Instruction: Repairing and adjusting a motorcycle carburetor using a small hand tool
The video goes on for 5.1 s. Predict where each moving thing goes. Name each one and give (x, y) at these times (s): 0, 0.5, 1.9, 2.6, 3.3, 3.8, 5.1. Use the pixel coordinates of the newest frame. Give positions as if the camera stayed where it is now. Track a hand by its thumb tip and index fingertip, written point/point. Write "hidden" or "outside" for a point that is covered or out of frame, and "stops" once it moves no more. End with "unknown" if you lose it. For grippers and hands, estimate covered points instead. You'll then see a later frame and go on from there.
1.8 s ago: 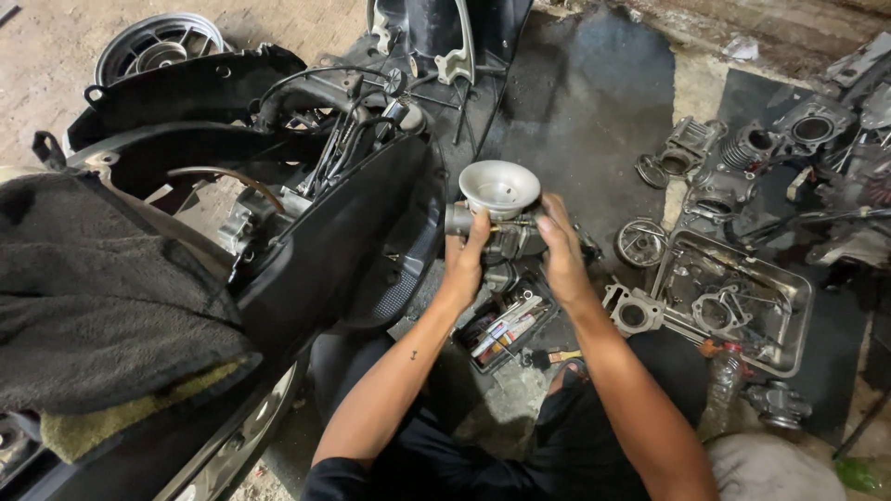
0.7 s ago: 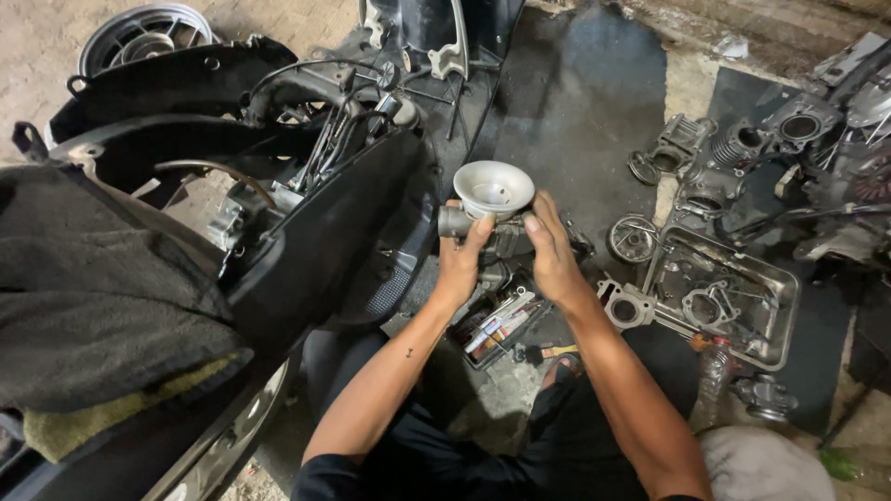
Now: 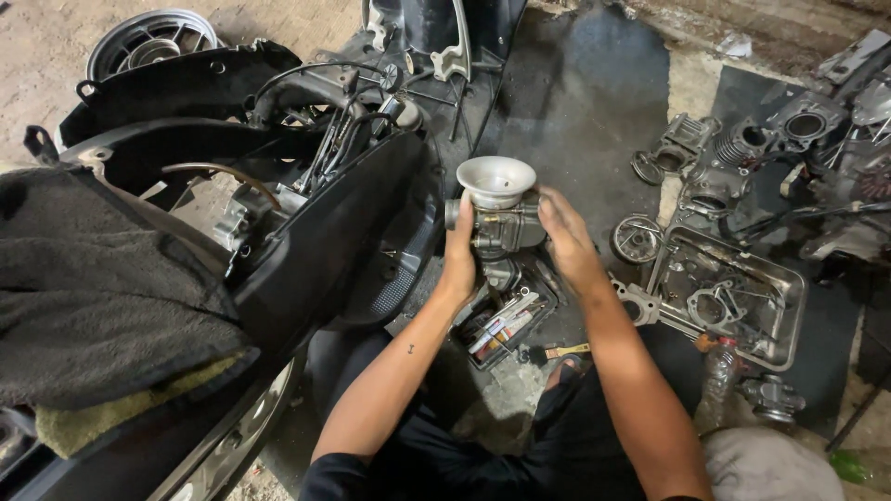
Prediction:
metal carburetor with silver funnel intake: (498, 223) (499, 227) (494, 220) (492, 222) (501, 220) (524, 216) (460, 188)
left hand: (472, 200)/(475, 186) (476, 211)/(475, 202) (467, 196)/(486, 202) (465, 187)/(484, 205) (507, 212)/(491, 206) (533, 220)/(498, 191) (453, 176)/(433, 159)
right hand: (537, 209)/(520, 187) (539, 213)/(523, 200) (534, 201)/(511, 193) (529, 210)/(517, 193) (497, 234)/(518, 200) (520, 214)/(548, 194) (492, 263)/(494, 234)

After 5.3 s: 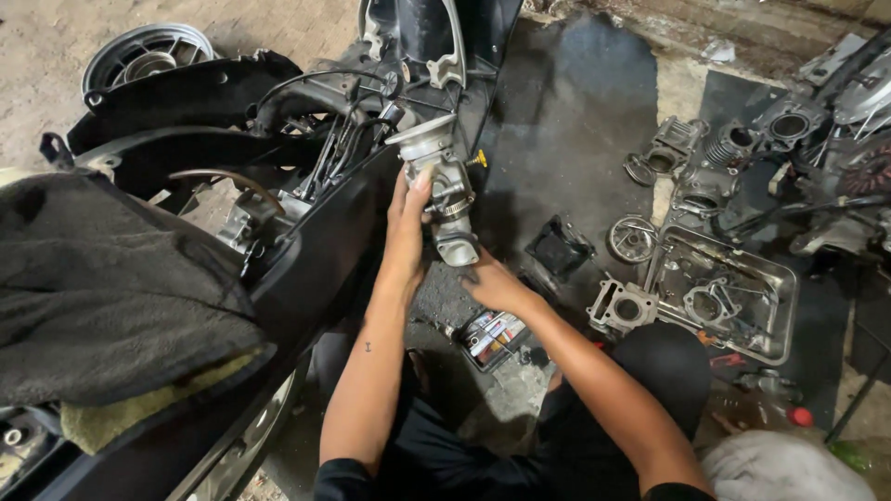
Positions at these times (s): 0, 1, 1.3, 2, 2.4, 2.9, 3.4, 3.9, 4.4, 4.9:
metal carburetor with silver funnel intake: (441, 185) (405, 163) (412, 166) (419, 165) (418, 171) (455, 185) (487, 203) (487, 203) (487, 199) (483, 197)
left hand: (426, 172)/(412, 154) (388, 159)/(367, 142) (387, 163)/(370, 138) (385, 169)/(380, 145) (387, 173)/(384, 151) (433, 175)/(428, 148) (479, 191)/(461, 177) (492, 202)/(461, 183) (474, 192)/(457, 175) (477, 198)/(452, 179)
right hand: (460, 283)/(464, 247) (450, 202)/(435, 199) (454, 200)/(441, 196) (458, 199)/(447, 193) (456, 205)/(447, 199) (494, 192)/(483, 187) (514, 202)/(514, 159) (512, 206)/(505, 170) (534, 191)/(519, 184) (511, 203)/(516, 159)

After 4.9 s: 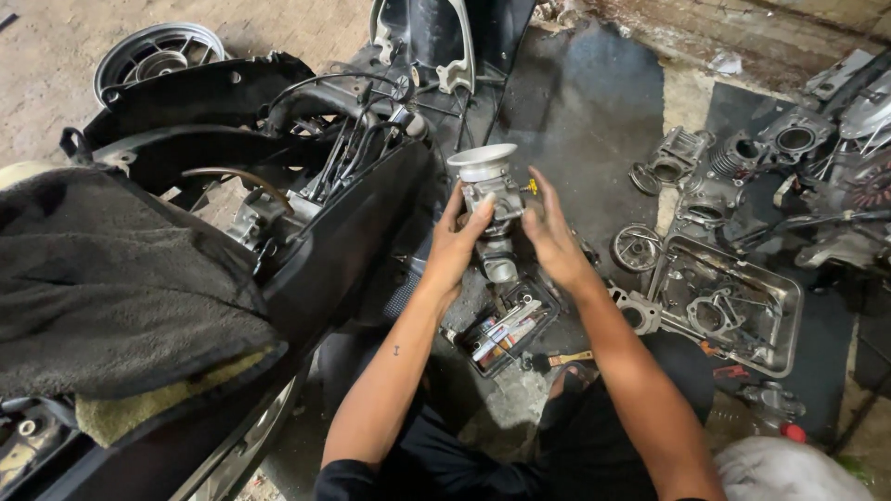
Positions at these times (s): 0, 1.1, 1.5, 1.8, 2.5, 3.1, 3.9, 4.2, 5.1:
metal carburetor with silver funnel intake: (491, 203) (490, 215) (493, 205) (500, 224) (510, 224) (508, 230) (507, 226) (501, 227) (506, 216)
left hand: (487, 204)/(460, 185) (497, 195)/(466, 189) (506, 205)/(477, 198) (519, 202)/(482, 199) (508, 220)/(468, 206) (522, 209)/(489, 202) (531, 216)/(497, 203) (513, 220)/(485, 203) (515, 221)/(484, 201)
right hand: (520, 210)/(525, 167) (530, 202)/(530, 179) (426, 235)/(423, 221) (413, 260)/(416, 250) (405, 261)/(406, 257) (407, 265)/(409, 255) (408, 240)/(408, 232) (493, 190)/(480, 186) (535, 200)/(530, 193)

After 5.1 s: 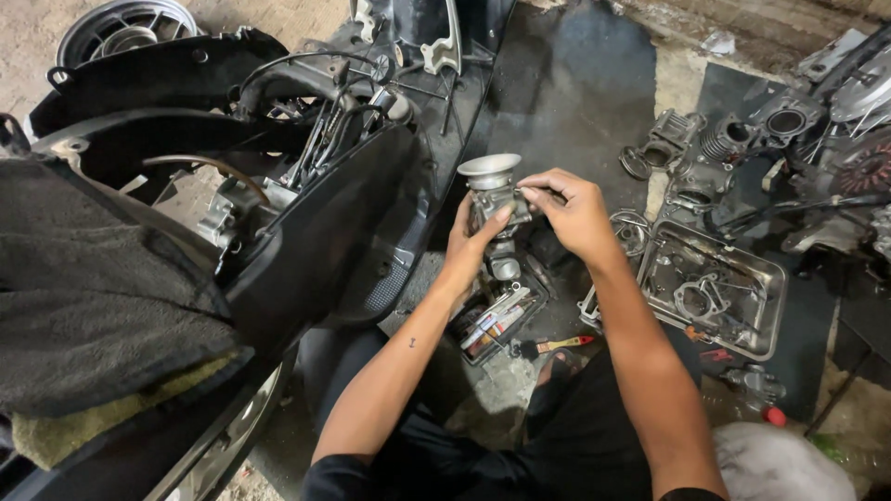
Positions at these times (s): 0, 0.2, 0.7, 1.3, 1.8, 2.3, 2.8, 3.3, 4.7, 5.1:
metal carburetor with silver funnel intake: (497, 207) (498, 209) (498, 204) (495, 203) (490, 204) (491, 205) (482, 195) (484, 200) (490, 214) (496, 217)
silver L-shaped hex key: hidden hidden hidden hidden hidden hidden hidden hidden (554, 194) (549, 213)
left hand: (506, 213)/(475, 192) (509, 214)/(472, 191) (530, 224)/(470, 179) (528, 233)/(468, 178) (523, 229)/(464, 181) (523, 225)/(466, 177) (504, 209)/(452, 171) (501, 206)/(459, 175) (505, 204)/(474, 199) (516, 214)/(477, 201)
right hand: (526, 191)/(521, 184) (523, 197)/(517, 190) (530, 197)/(532, 192) (527, 194)/(532, 192) (522, 196)/(525, 191) (541, 187)/(534, 185) (481, 334)/(491, 327) (490, 335)/(495, 331) (529, 192)/(522, 190) (516, 197)/(535, 204)

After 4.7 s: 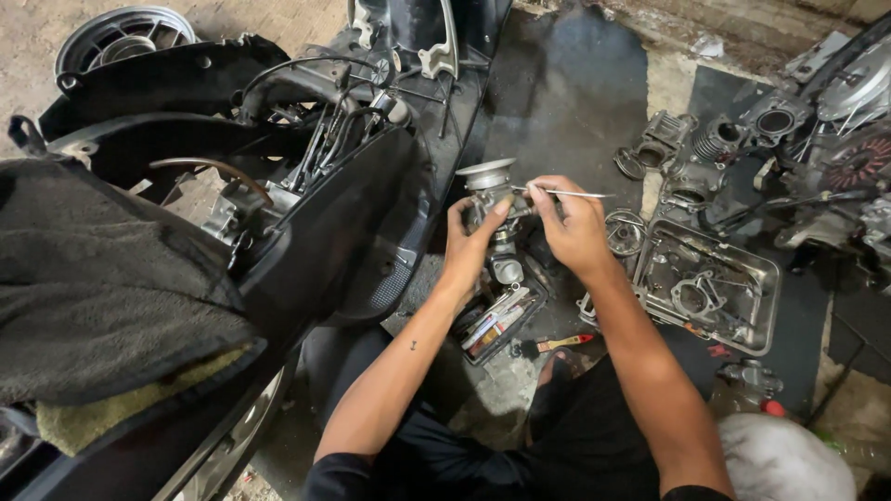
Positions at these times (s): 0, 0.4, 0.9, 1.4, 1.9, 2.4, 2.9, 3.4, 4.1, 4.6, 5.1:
metal carburetor with silver funnel intake: (496, 213) (502, 216) (504, 222) stops
silver L-shaped hex key: (560, 192) (555, 211) (548, 190) (547, 205) (561, 201) (550, 202) stops
left hand: (512, 202)/(480, 199) (523, 212)/(483, 200) (513, 210)/(486, 210) (516, 210)/(490, 212) stops
right hand: (535, 191)/(528, 188) (523, 195)/(541, 202) (530, 195)/(534, 198) (528, 200)/(526, 198) (532, 197)/(533, 189) (528, 199)/(539, 194) (523, 201)/(539, 193) (527, 205)/(545, 202) (527, 211)/(522, 195) (530, 208)/(533, 202) (545, 206)/(536, 216)

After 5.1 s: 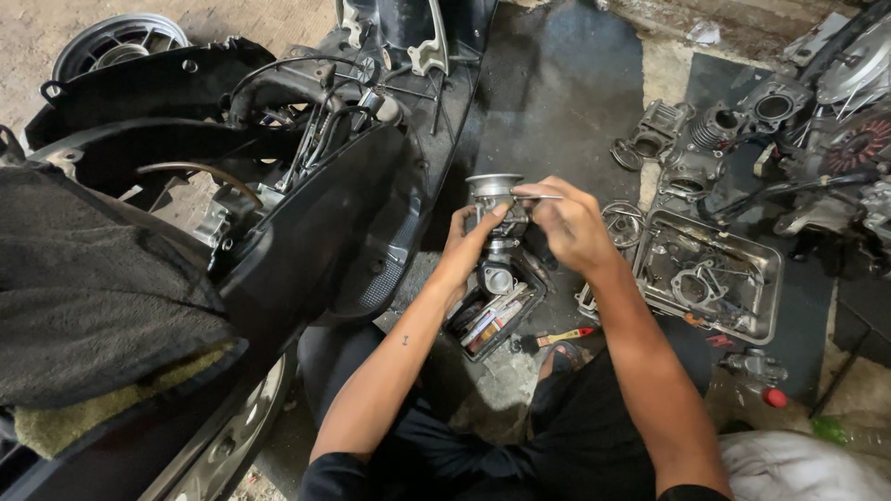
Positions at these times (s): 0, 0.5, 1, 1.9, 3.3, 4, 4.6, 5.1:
metal carburetor with silver funnel intake: (497, 221) (490, 219) (487, 217) (494, 221) (481, 211) (478, 210) (485, 222) (482, 221)
silver L-shaped hex key: (536, 196) (534, 191) (529, 193) (542, 204) (517, 225) (512, 225) (430, 261) (436, 264)
left hand: (508, 207)/(484, 210) (507, 207)/(475, 208) (509, 204)/(471, 203) (514, 212)/(483, 205) (477, 195)/(463, 207) (476, 195)/(459, 207) (495, 208)/(467, 214) (494, 202)/(468, 210)
right hand: (532, 199)/(524, 210) (546, 184)/(561, 200) (540, 193)/(530, 185) (547, 225)/(548, 203) (515, 213)/(507, 223) (529, 206)/(527, 218) (408, 264)/(399, 254) (406, 264)/(398, 255)

